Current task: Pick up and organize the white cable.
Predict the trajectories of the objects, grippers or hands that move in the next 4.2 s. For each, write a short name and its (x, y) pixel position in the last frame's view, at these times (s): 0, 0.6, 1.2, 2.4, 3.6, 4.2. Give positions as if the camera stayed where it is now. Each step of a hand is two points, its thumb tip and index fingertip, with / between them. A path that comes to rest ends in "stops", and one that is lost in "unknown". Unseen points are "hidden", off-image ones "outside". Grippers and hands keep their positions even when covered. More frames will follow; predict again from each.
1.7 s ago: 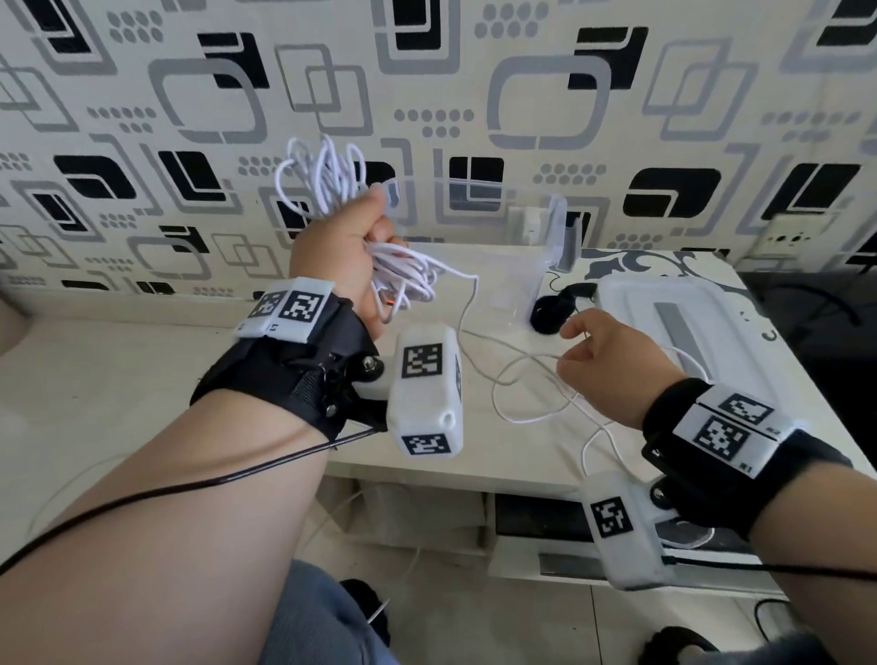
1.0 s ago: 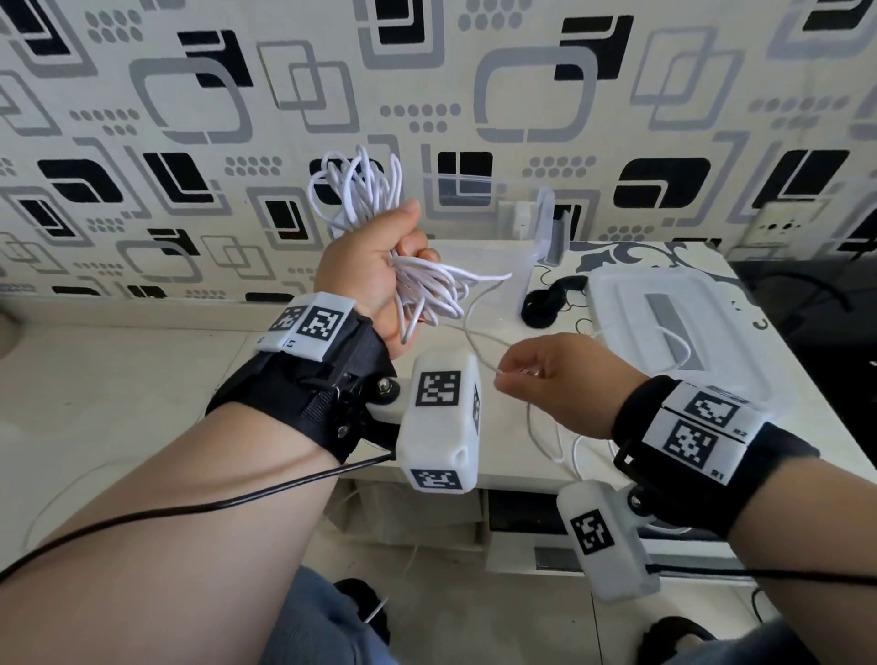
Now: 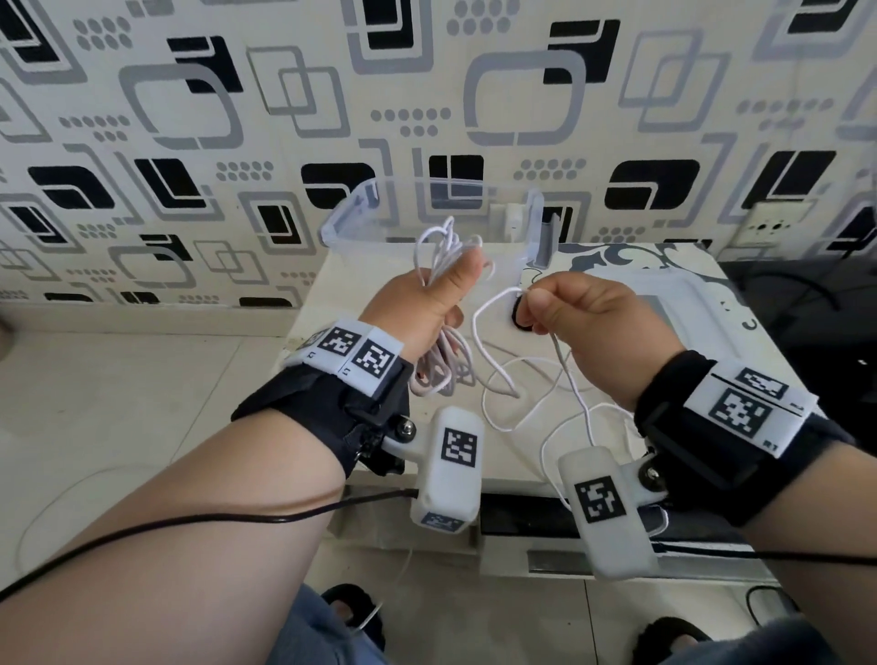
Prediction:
white cable: (444, 315) (485, 327) (505, 350) (407, 270) (478, 312) (493, 326)
left hand: (488, 238)/(466, 323) (523, 338)/(516, 336) (546, 359)/(553, 346) (426, 232)/(419, 259) (537, 278)/(489, 307) (519, 333)/(509, 330)
right hand: (526, 294)/(516, 319) (549, 277)/(550, 303) (550, 272)/(548, 292) (514, 378)/(505, 365) (541, 292)/(540, 317) (536, 312)/(539, 303)

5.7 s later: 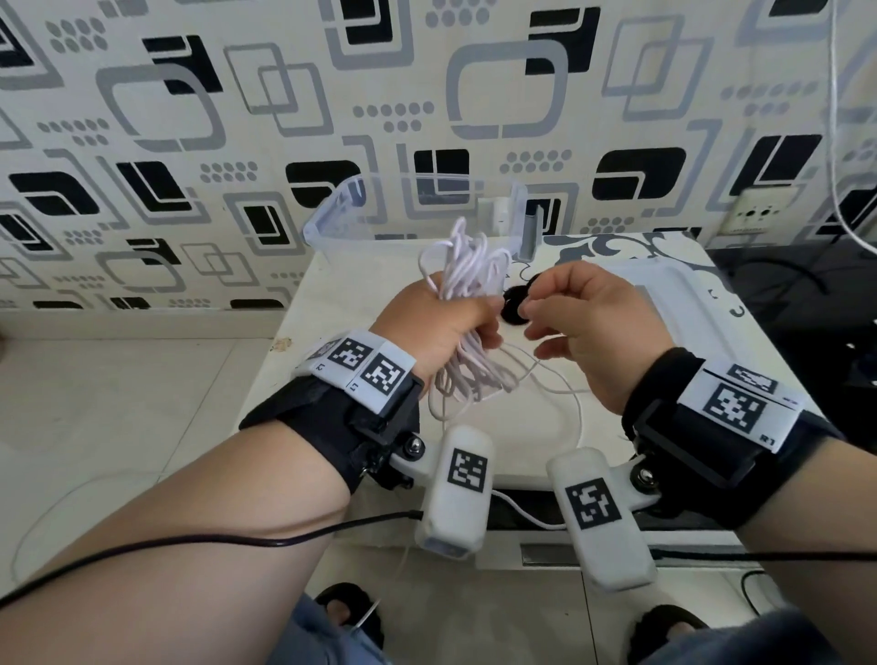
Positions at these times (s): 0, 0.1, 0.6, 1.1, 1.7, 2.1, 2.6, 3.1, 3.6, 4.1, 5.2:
white cable: (466, 315) (453, 295) (396, 262) (353, 252) (365, 259) (406, 291) (464, 324) (465, 325) (452, 315) (484, 336) (475, 315)
left hand: (500, 301)/(496, 317) (484, 275)/(480, 303) (416, 219)/(414, 256) (366, 207)/(365, 240) (386, 230)/(380, 251) (443, 277)/(426, 290) (517, 315)/(483, 315) (490, 319)/(486, 326) (488, 311)/(475, 325) (533, 339)/(526, 332) (518, 309)/(515, 314)
right hand: (526, 310)/(531, 300) (516, 327)/(521, 315) (469, 389)/(469, 377) (473, 473)/(465, 437) (520, 345)/(513, 350) (537, 298)/(533, 309) (530, 290)/(528, 303) (527, 283)/(530, 292) (531, 294)/(528, 302) (522, 302)/(522, 307) (536, 298)/(522, 309)

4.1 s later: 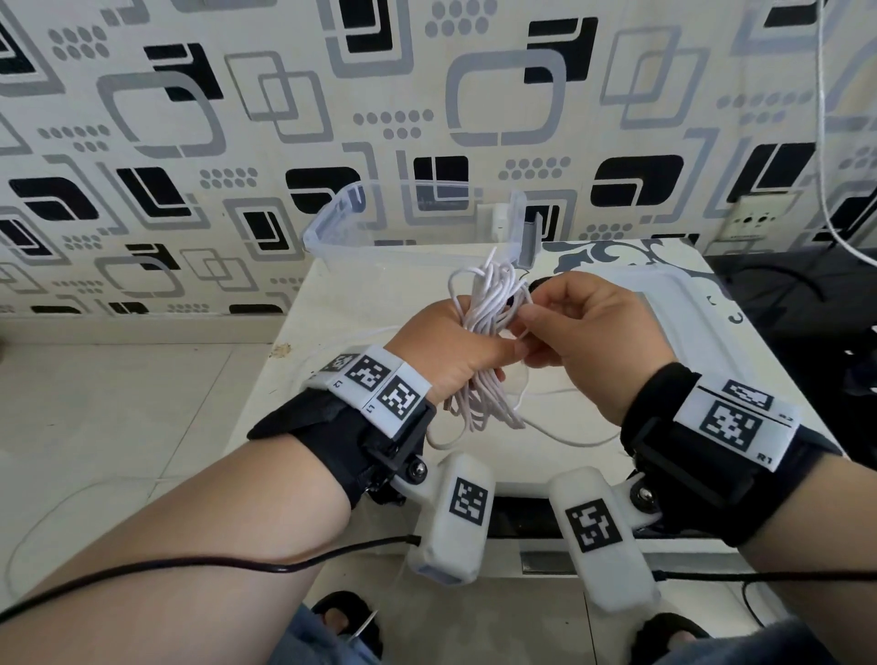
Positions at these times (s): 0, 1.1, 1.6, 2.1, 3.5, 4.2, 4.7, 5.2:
white cable: (484, 343) (474, 322) (428, 287) (403, 277) (427, 306) (450, 308) (439, 299) (445, 305)
left hand: (533, 346)/(526, 339) (518, 316)/(515, 322) (466, 265)/(443, 269) (431, 237)/(411, 260) (467, 296)/(444, 299) (483, 309)/(479, 315) (476, 307)/(462, 314) (487, 312)/(478, 311)
right hand: (521, 309)/(522, 315) (535, 305)/(522, 317) (521, 336)/(512, 327) (506, 335)/(498, 338) (528, 301)/(523, 318) (530, 323)/(521, 321) (528, 331)/(520, 336) (533, 304)/(541, 330)

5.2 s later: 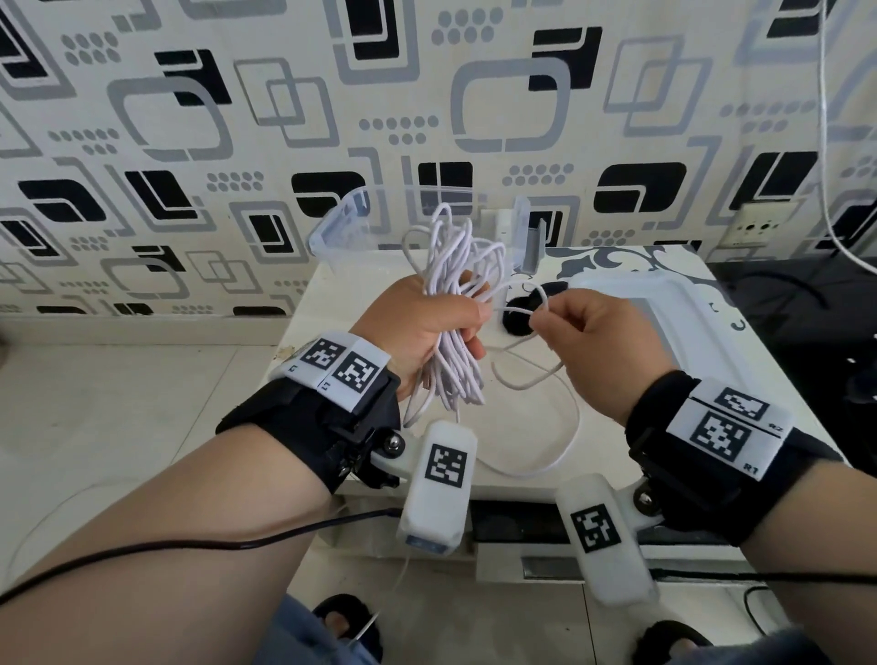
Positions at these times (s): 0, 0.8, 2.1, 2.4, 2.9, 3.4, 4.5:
white cable: (449, 310) (475, 344) (457, 313) (473, 324) (475, 324) (474, 324) (483, 339)
left hand: (491, 317)/(483, 317) (519, 351)/(527, 336) (484, 303)/(479, 300) (523, 307)/(507, 322) (500, 341)/(528, 310) (501, 334)/(522, 300) (539, 351)/(539, 319)
right hand: (537, 310)/(544, 336) (514, 311)/(518, 334) (515, 330)/(511, 324) (487, 357)/(490, 345) (532, 322)/(536, 310) (548, 300)/(538, 318) (527, 297)/(535, 317)

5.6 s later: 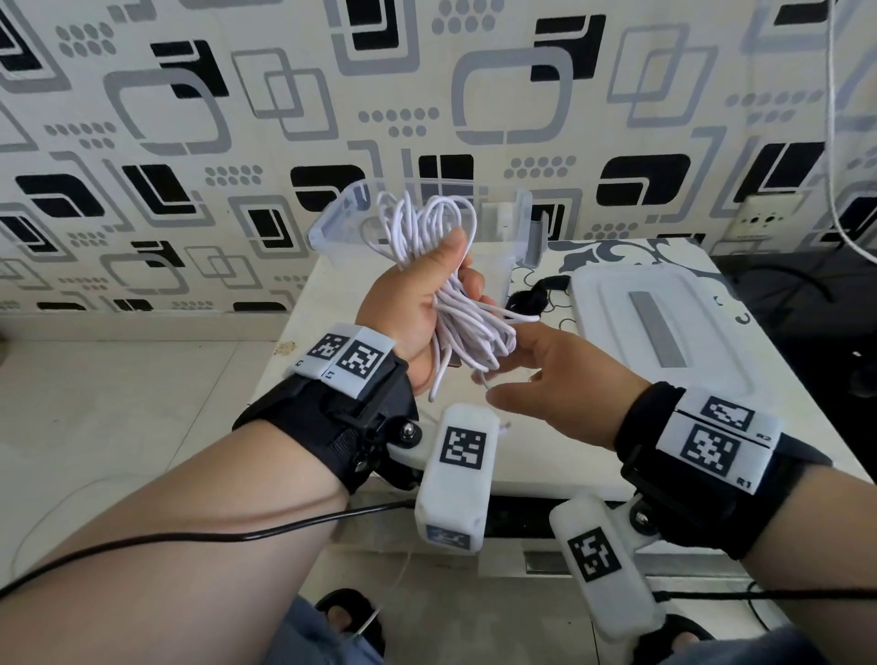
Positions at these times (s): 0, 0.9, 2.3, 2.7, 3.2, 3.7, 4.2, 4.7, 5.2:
white cable: (449, 288) (422, 283) (482, 335) (495, 358) (510, 361) (467, 298) (462, 287) (450, 301) (467, 315)
left hand: (459, 232)/(467, 267) (451, 243)/(433, 272) (517, 349)/(509, 346) (535, 372)/(538, 349) (545, 377)/(561, 346) (508, 296)/(504, 273) (494, 274)/(502, 262) (474, 280)/(474, 287) (511, 284)/(511, 307)
right hand: (482, 389)/(466, 348) (512, 335)/(522, 351) (546, 301)/(549, 313) (544, 292)/(560, 301) (544, 287)/(563, 296) (544, 301)/(537, 330) (531, 312)/(539, 301) (525, 317)/(517, 295) (501, 346)/(482, 322)

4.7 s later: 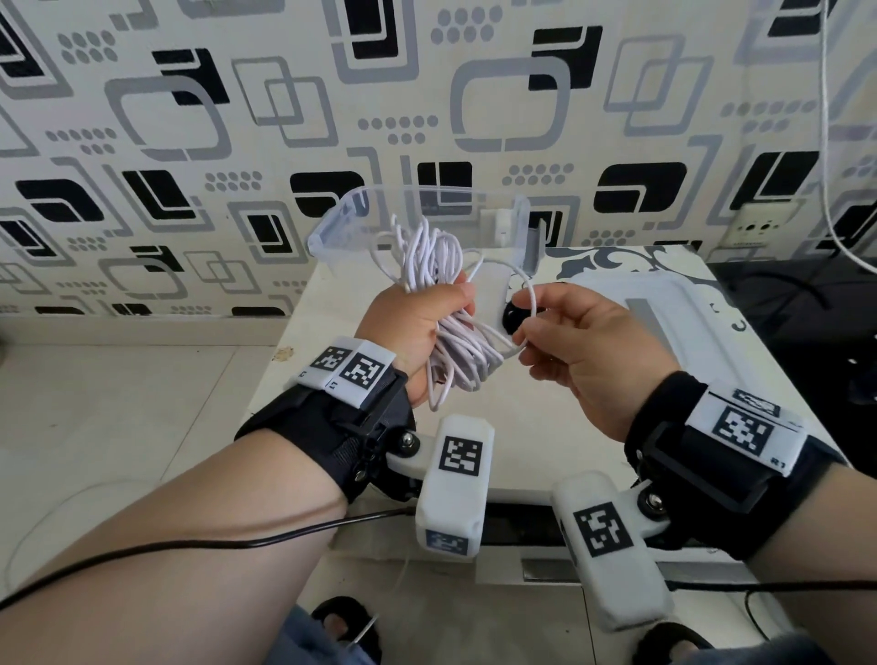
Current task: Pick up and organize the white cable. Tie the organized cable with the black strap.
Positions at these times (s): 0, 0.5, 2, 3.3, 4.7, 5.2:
white cable: (447, 308) (464, 322) (483, 345) (521, 361) (455, 330) (393, 293)
left hand: (471, 288)/(471, 295) (507, 292)/(508, 314) (500, 364)/(515, 345) (537, 378)/(510, 307) (478, 360)/(463, 310) (396, 319)/(392, 304)
right hand: (522, 324)/(514, 303) (497, 353)/(479, 330) (541, 309)/(543, 332) (477, 313)/(511, 288) (463, 263)/(457, 266) (488, 304)/(481, 315)

